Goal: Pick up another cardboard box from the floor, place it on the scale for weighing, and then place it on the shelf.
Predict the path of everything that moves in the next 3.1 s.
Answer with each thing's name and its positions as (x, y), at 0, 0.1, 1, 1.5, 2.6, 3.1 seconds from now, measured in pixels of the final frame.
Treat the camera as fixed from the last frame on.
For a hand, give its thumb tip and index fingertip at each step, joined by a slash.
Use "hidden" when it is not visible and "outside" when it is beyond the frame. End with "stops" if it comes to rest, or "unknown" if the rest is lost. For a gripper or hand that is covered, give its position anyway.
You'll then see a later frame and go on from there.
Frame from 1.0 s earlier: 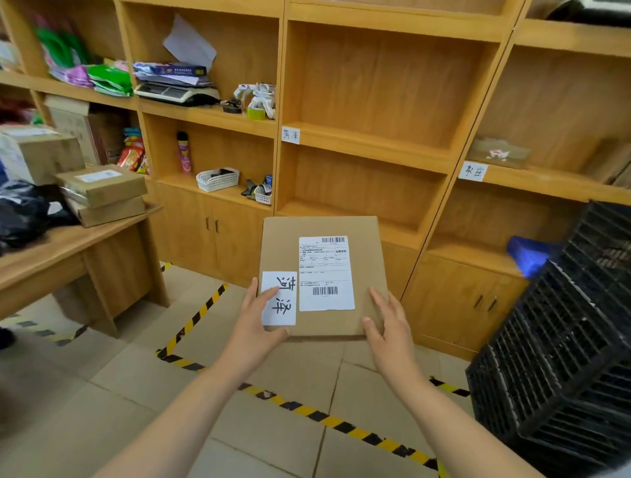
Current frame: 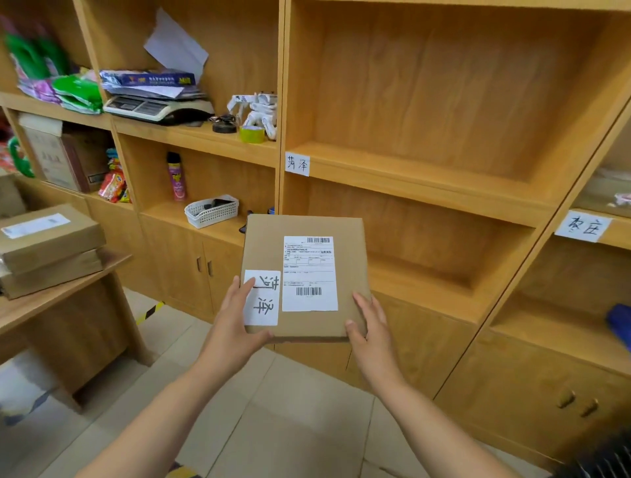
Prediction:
flat cardboard box with white labels: (306, 278) (310, 262) (285, 167) (309, 137) (318, 130) (317, 128)
left hand: (272, 329)/(252, 276) (281, 313)/(260, 264) (261, 197)/(255, 166) (284, 167)/(282, 136) (297, 140)/(303, 128) (295, 140)/(303, 127)
right hand: (348, 321)/(353, 292) (350, 303)/(354, 275) (304, 200)/(309, 181) (323, 171)/(326, 154) (332, 143)/(336, 131) (333, 143)/(336, 129)

